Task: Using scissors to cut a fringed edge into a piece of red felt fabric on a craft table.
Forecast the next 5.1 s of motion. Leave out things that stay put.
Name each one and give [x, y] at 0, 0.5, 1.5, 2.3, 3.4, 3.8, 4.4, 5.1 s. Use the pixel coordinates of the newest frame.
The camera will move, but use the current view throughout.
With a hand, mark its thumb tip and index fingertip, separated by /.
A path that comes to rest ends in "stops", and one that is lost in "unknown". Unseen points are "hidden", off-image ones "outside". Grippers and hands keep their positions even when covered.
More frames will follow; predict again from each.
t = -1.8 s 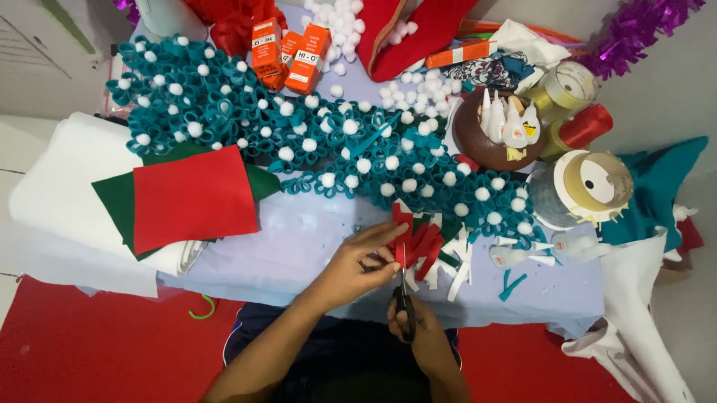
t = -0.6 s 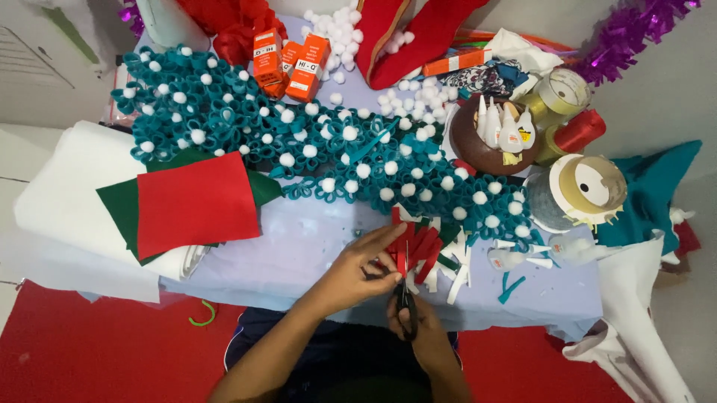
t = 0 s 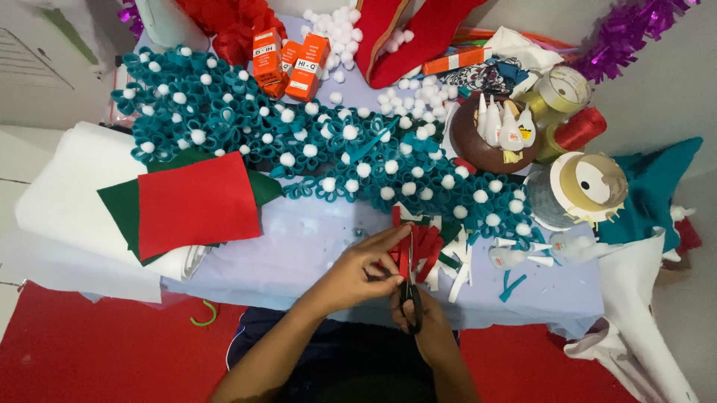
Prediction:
black-handled scissors: [410, 282] [410, 282] [416, 277] [487, 295] [462, 303] [456, 306] [452, 308] [447, 308]
red felt sheet: [198, 205] [198, 205] [198, 205] [198, 205] [198, 205] [189, 206] [139, 176] [166, 205]
left hand: [401, 281]/[393, 282] [398, 283]/[409, 227] [400, 281]/[411, 225] [429, 274]/[413, 226] [241, 244]/[200, 191] [221, 232]/[208, 190] [130, 219]/[89, 184] [182, 225]/[194, 208]
right hand: [407, 297]/[392, 306] [405, 297]/[394, 305] [414, 289]/[395, 296] [522, 310]/[473, 328] [491, 316]/[438, 330] [482, 317]/[433, 333] [480, 321]/[430, 336] [468, 321]/[421, 332]

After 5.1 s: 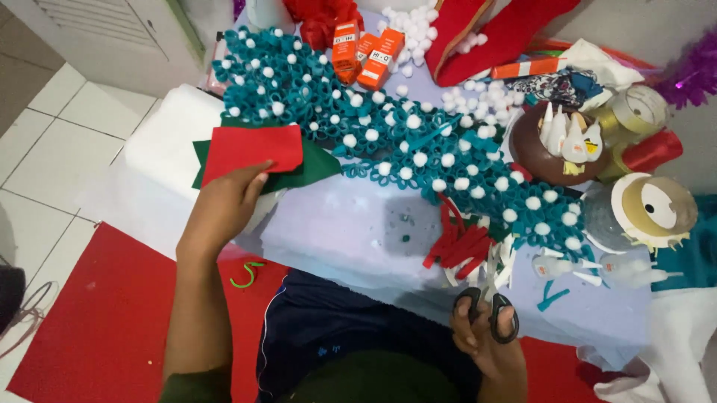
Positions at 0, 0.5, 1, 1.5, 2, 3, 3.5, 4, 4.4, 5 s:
black-handled scissors: [488, 293] [485, 291] [482, 288] [466, 309] [538, 290] [502, 329] [495, 298] [493, 302] [501, 304] [501, 304]
red felt sheet: [253, 153] [250, 158] [238, 149] [359, 245] [442, 281] [426, 306] [437, 288] [433, 288] [436, 295] [437, 294]
left hand: [264, 174]/[272, 162] [295, 192]/[292, 175] [213, 154]/[214, 137] [337, 228]/[360, 221] [381, 244]/[387, 212] [414, 279]/[431, 250] [403, 267]/[429, 249] [416, 291]/[432, 260] [426, 308]/[436, 266] [429, 305]/[435, 262]
right hand: [509, 307]/[458, 313] [505, 306]/[456, 313] [501, 303]/[454, 312] [469, 323]/[441, 298] [490, 286]/[496, 276] [470, 333]/[473, 322] [467, 296]/[477, 288] [465, 297]/[474, 287] [467, 302]/[474, 293] [468, 300]/[475, 294]

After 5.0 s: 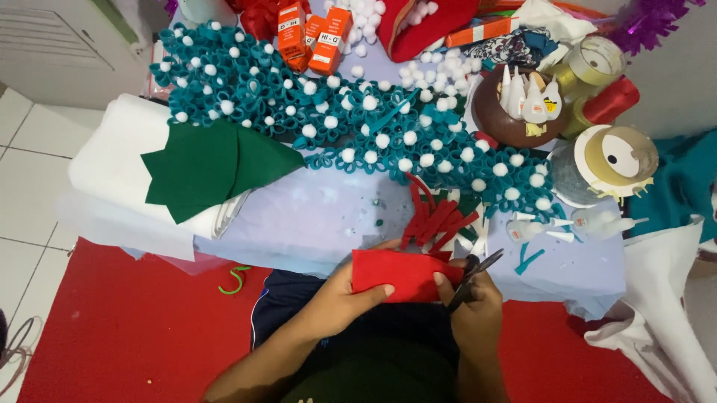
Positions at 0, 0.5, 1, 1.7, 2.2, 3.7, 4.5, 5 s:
black-handled scissors: [470, 275] [472, 272] [492, 278] [479, 286] [443, 295] [508, 307] [480, 283] [474, 260]
red felt sheet: [403, 275] [403, 280] [408, 273] [395, 250] [379, 253] [404, 282] [395, 246] [388, 257]
left hand: [394, 288]/[399, 244] [383, 281]/[399, 251] [375, 259]/[388, 238] [381, 259]/[395, 259] [346, 233]/[336, 200] [335, 256]/[368, 210] [401, 256]/[404, 246] [394, 271]/[397, 265]
right hand: [439, 276]/[446, 269] [442, 284]/[455, 256] [452, 274]/[458, 278] [442, 274]/[444, 283] [409, 289]/[413, 296] [466, 275]/[460, 286] [452, 265]/[451, 266] [438, 264]/[438, 249]

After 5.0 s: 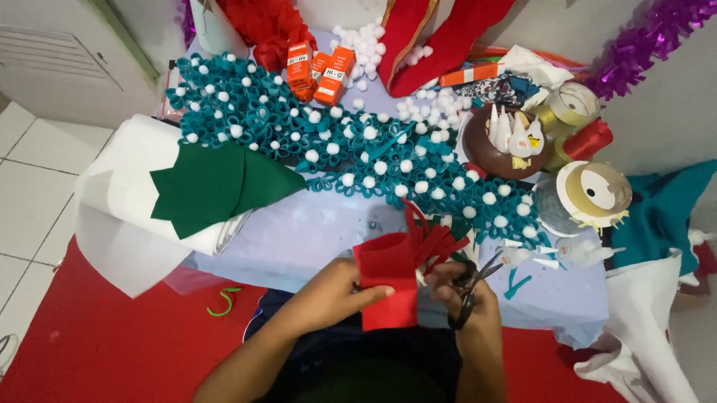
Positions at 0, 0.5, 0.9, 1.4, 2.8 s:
black-handled scissors: [468, 287] [469, 285] [482, 286] [485, 288] [434, 308]
red felt sheet: [388, 281] [397, 298] [406, 289] [404, 292] [372, 256]
left hand: [393, 294]/[396, 289] [395, 307]/[388, 307] [405, 277]/[411, 260] [399, 275]/[396, 285] [359, 246]/[357, 249]
right hand: [434, 289]/[434, 275] [432, 273]/[437, 276] [441, 274]/[449, 275] [446, 275]/[449, 278] [398, 294]/[395, 308]

